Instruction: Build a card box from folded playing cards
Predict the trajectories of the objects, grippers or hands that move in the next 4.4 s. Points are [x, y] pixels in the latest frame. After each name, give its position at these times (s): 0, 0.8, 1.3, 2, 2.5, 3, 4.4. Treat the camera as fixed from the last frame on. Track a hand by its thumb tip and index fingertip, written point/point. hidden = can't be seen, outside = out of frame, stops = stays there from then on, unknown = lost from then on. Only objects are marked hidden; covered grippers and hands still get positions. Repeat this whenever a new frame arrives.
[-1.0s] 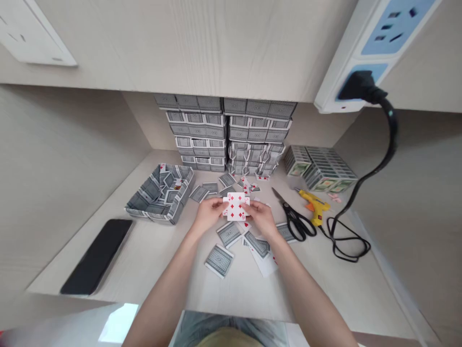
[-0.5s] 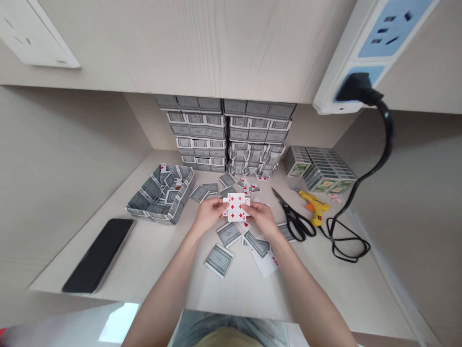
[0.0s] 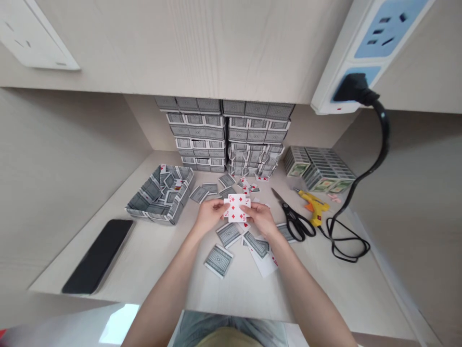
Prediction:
left hand: [231, 206]/[229, 209] [228, 205]/[231, 209] [236, 206]/[236, 210] [235, 208]/[234, 211] [231, 204]/[229, 218] [229, 202]/[230, 218] [234, 206]/[231, 207]

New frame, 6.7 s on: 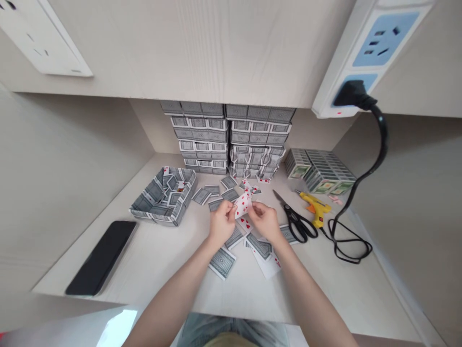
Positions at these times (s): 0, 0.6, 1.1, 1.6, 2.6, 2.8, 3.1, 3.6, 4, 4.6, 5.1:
pair of red diamond playing cards: [243, 204] [242, 204] [244, 206] [245, 208] [237, 212] [239, 212] [239, 215] [240, 213] [238, 211] [239, 213] [239, 215]
left hand: [236, 210]/[234, 213] [239, 210]/[235, 213] [242, 214]/[239, 217] [243, 209]/[234, 209] [234, 205]/[233, 214] [231, 203]/[232, 214] [232, 204]/[233, 217] [232, 206]/[234, 202] [228, 206]/[231, 198] [229, 208]/[231, 201] [232, 206]/[234, 205]
right hand: [249, 209]/[245, 208] [249, 211]/[248, 211] [251, 210]/[250, 212] [255, 199]/[245, 202] [245, 210]/[242, 220] [247, 206]/[244, 216] [245, 207]/[244, 213] [248, 207]/[243, 208] [245, 208]/[240, 203] [245, 209]/[244, 205] [246, 208]/[245, 206]

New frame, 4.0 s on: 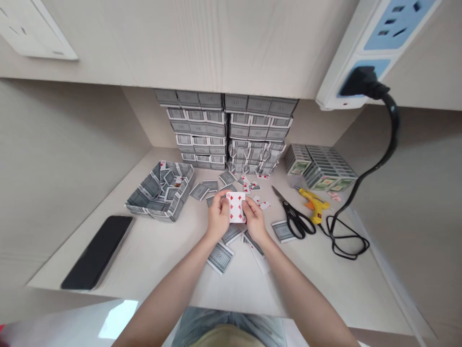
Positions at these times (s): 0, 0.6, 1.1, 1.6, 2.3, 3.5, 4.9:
pair of red diamond playing cards: [236, 207] [237, 209] [237, 211] [237, 212] [235, 217] [234, 217] [237, 199]
left hand: [226, 202]/[229, 194] [227, 204]/[229, 197] [230, 202]/[232, 201] [229, 204]/[231, 202] [227, 206]/[233, 206] [235, 203]/[239, 206] [238, 204]/[235, 203]
right hand: [244, 204]/[238, 199] [243, 205]/[242, 201] [244, 204]/[244, 202] [243, 205]/[242, 203] [244, 200]/[240, 207] [237, 206]/[233, 212] [245, 201]/[247, 202]

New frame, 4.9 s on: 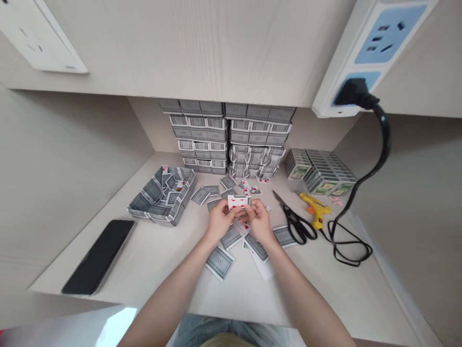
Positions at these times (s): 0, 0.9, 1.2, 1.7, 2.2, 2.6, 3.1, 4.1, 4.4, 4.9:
pair of red diamond playing cards: [238, 203] [237, 211] [239, 216] [239, 208] [235, 215] [235, 214] [234, 218] [234, 223] [235, 218] [238, 220]
left hand: [238, 209]/[235, 208] [232, 207]/[237, 201] [235, 210]/[242, 206] [233, 206]/[236, 203] [226, 209]/[227, 210] [228, 207]/[228, 205] [229, 209]/[232, 209] [229, 214]/[233, 216] [229, 207]/[234, 203] [238, 208]/[243, 206]
right hand: [245, 205]/[248, 206] [243, 206]/[238, 206] [242, 206]/[239, 211] [245, 204]/[244, 203] [240, 211]/[241, 211] [241, 210]/[240, 208] [240, 212]/[242, 212] [238, 211]/[232, 216] [240, 209]/[234, 214] [239, 209]/[233, 212]

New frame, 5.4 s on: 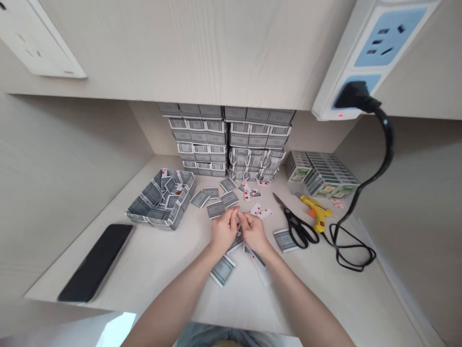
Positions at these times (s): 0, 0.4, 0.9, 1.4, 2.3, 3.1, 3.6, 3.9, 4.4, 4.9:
pair of red diamond playing cards: [238, 223] [237, 223] [236, 223] [238, 208] [237, 218] [242, 207] [242, 209] [242, 211] [241, 212] [241, 215]
left hand: [236, 213]/[240, 210] [234, 210]/[239, 211] [234, 209]/[238, 212] [236, 210]/[233, 197] [233, 211]/[241, 205] [231, 207]/[227, 203] [237, 220]/[237, 220] [235, 223]/[236, 222] [235, 225]/[236, 222] [237, 226]/[238, 222]
right hand: [240, 214]/[242, 226] [238, 215]/[243, 227] [237, 217]/[239, 227] [239, 212]/[237, 209] [238, 219]/[236, 207] [246, 208]/[245, 206] [245, 209]/[243, 205] [243, 211]/[241, 206] stops

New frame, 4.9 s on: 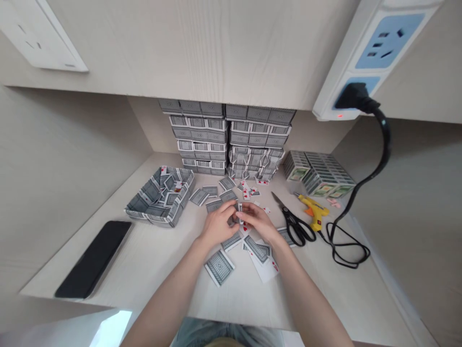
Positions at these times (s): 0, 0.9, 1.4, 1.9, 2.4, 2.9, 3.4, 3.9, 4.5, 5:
pair of red diamond playing cards: [240, 213] [247, 205] [239, 204] [236, 208] [239, 210] [238, 207] [236, 205] [241, 207] [242, 210] [237, 214]
left hand: [236, 224]/[237, 219] [239, 209]/[242, 211] [240, 215]/[233, 197] [232, 218]/[236, 199] [235, 218]/[241, 201] [235, 218]/[237, 200] [235, 216]/[234, 199] [237, 219]/[238, 200] [243, 220]/[242, 199] [231, 204]/[230, 216]
right hand: [239, 215]/[238, 206] [241, 218]/[245, 198] [246, 206]/[243, 199] [242, 209]/[240, 206] [244, 208]/[246, 209] [243, 208]/[242, 210] [241, 210]/[237, 205] [240, 212]/[238, 204] [245, 206]/[244, 210] [236, 217]/[235, 211]

